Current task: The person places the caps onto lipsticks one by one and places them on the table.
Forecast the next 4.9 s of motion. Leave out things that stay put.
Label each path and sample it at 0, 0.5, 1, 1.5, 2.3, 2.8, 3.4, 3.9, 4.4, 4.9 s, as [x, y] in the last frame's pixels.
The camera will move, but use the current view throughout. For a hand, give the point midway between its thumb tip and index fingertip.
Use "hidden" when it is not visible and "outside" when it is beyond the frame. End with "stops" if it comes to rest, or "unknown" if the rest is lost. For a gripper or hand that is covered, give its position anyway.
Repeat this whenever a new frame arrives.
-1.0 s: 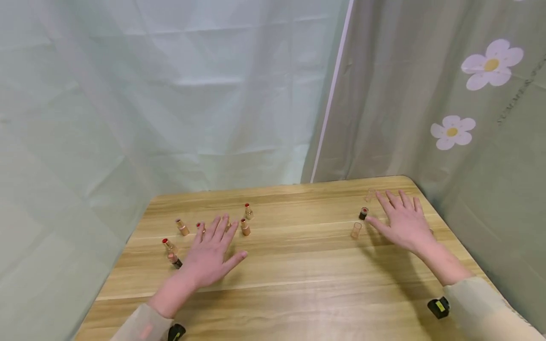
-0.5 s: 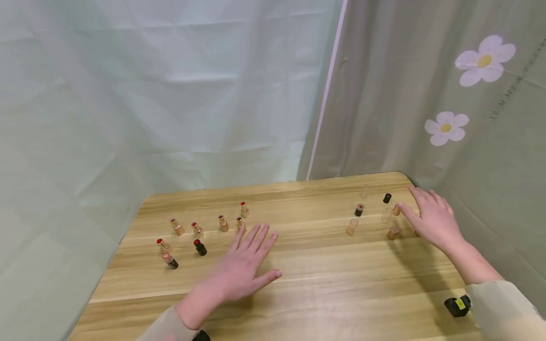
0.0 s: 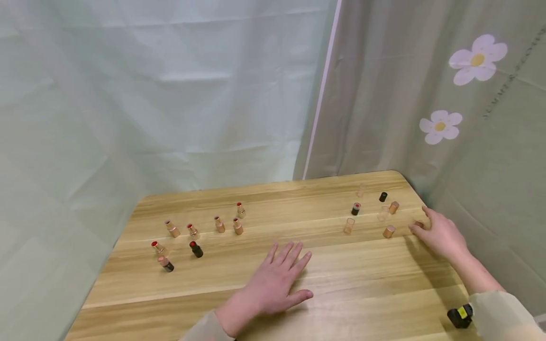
rose-gold lipstick cap: [417, 225] [417, 225] [417, 228] [415, 228] [384, 217] [347, 216] [317, 215] [313, 216] stops
right hand: [409, 215] [409, 226] [408, 229] [408, 230] [378, 220] [340, 219] [310, 216] [304, 217] stops

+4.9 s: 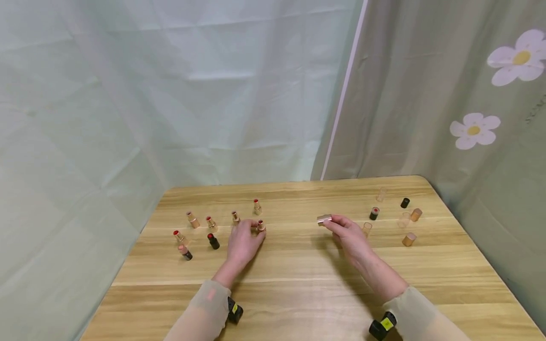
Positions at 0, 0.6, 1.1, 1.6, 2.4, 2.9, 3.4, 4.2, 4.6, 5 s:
rose-gold lipstick cap: [324, 220] [325, 217] [325, 220] [323, 221] [307, 231] [305, 230] [302, 232] [302, 222] [314, 204] [333, 191]
rose-gold lipstick tube: [260, 227] [267, 227] [271, 229] [272, 230] [283, 232] [285, 233] [287, 234] [290, 229] [307, 213] [330, 198]
left hand: [253, 230] [260, 231] [263, 233] [264, 233] [275, 236] [277, 237] [280, 238] [283, 232] [286, 235] [291, 246]
right hand: [317, 220] [317, 218] [317, 221] [314, 222] [297, 232] [295, 232] [292, 234] [289, 225] [304, 209] [325, 192]

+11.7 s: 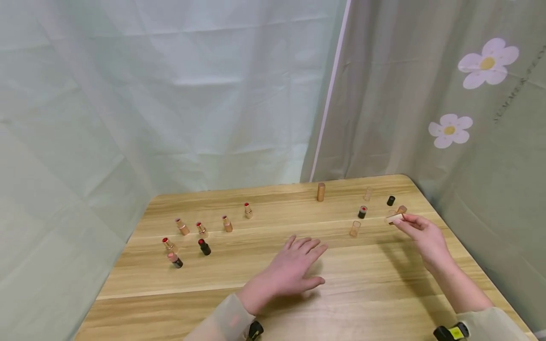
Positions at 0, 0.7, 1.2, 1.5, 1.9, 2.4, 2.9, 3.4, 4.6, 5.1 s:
rose-gold lipstick cap: [395, 219] [359, 209] [323, 212] [315, 215] [312, 218] [317, 216] [319, 215] [319, 216] [321, 218] [322, 220]
rose-gold lipstick tube: [227, 224] [227, 224] [227, 224] [227, 224] [227, 224] [227, 224] [228, 224] [229, 225] [268, 244] [269, 245]
left hand: [317, 263] [266, 245] [238, 239] [225, 231] [213, 215] [220, 221] [217, 225] [219, 228] [259, 248] [259, 250]
right hand: [390, 218] [350, 210] [314, 213] [305, 217] [303, 219] [307, 217] [309, 217] [308, 217] [311, 220] [312, 221]

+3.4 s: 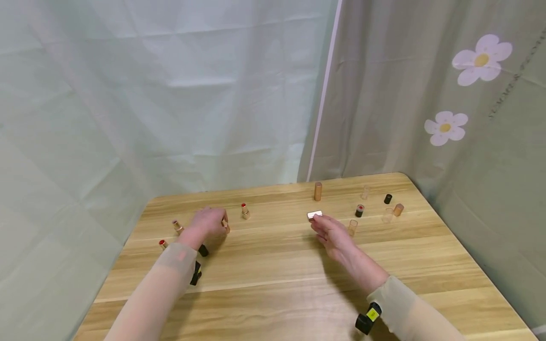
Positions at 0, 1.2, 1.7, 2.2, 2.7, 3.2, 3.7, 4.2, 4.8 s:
rose-gold lipstick cap: [315, 216] [316, 218] [318, 219] [319, 220] [319, 221] [315, 223] [308, 227] [300, 231] [295, 233]
rose-gold lipstick tube: [225, 225] [265, 245] [265, 245] [262, 245] [263, 236] [268, 236] [279, 235] stops
left hand: [216, 229] [256, 248] [256, 250] [255, 250] [254, 245] [261, 236] [271, 238] [274, 240] [276, 241]
right hand: [305, 217] [308, 220] [309, 221] [310, 221] [310, 222] [307, 224] [300, 228] [291, 232] [288, 234]

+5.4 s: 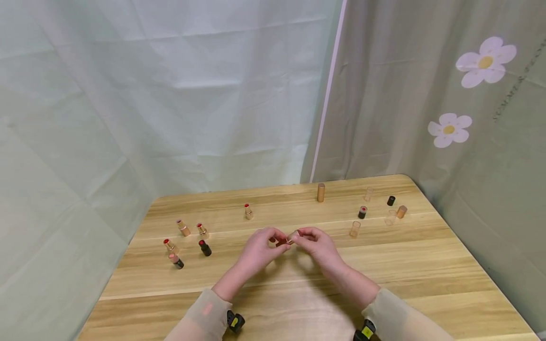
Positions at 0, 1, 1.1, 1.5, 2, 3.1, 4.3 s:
rose-gold lipstick cap: [294, 236] [295, 237] [296, 237] [300, 231] [307, 212] [273, 193] [272, 193]
rose-gold lipstick tube: [288, 242] [293, 246] [295, 246] [300, 239] [308, 220] [274, 200] [273, 201]
left hand: [280, 245] [285, 244] [287, 243] [292, 239] [298, 218] [264, 197] [287, 217]
right hand: [285, 235] [304, 238] [310, 238] [328, 241] [330, 242] [331, 245] [386, 203]

